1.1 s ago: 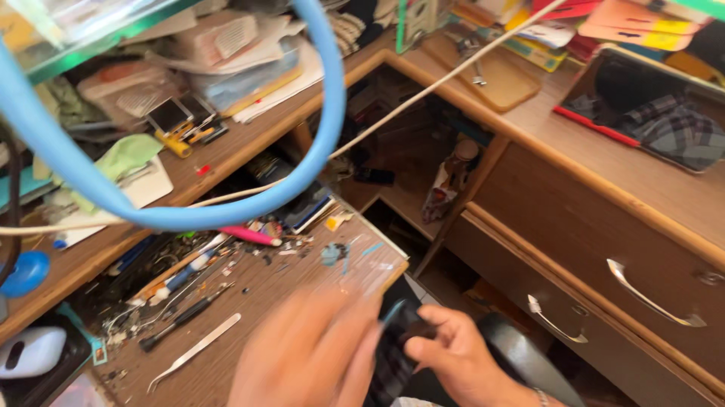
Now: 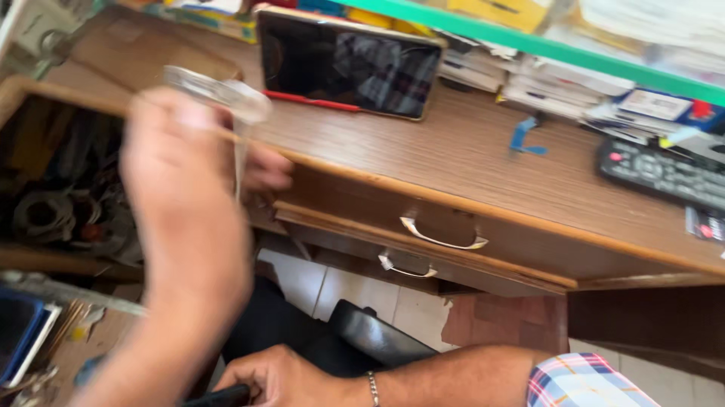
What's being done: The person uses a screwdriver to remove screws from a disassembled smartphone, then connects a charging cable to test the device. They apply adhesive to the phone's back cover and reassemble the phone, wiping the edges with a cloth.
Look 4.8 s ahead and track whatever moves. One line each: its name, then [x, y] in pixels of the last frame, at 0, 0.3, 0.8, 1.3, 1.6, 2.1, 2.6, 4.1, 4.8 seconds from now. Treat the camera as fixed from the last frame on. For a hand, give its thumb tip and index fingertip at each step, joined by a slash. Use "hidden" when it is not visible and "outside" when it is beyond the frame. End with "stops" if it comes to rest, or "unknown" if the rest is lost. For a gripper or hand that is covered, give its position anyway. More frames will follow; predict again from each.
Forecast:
bunch of metal keys: [224, 99] [476, 113] [488, 161] [488, 161] hidden hidden hidden hidden hidden
yellowed translucent phone case: [145, 57] [145, 57] [145, 57] [187, 176] outside outside outside outside outside
blue smartphone with black screen: [215, 398] outside outside outside outside outside outside outside outside
left hand: [196, 112]/[224, 119] [473, 108]/[468, 101] [156, 99]/[178, 180] [160, 249]/[197, 236] outside outside outside outside outside
right hand: outside/[223, 398] outside/[236, 396] outside outside outside/[291, 393] [326, 386]/[321, 368] outside outside outside

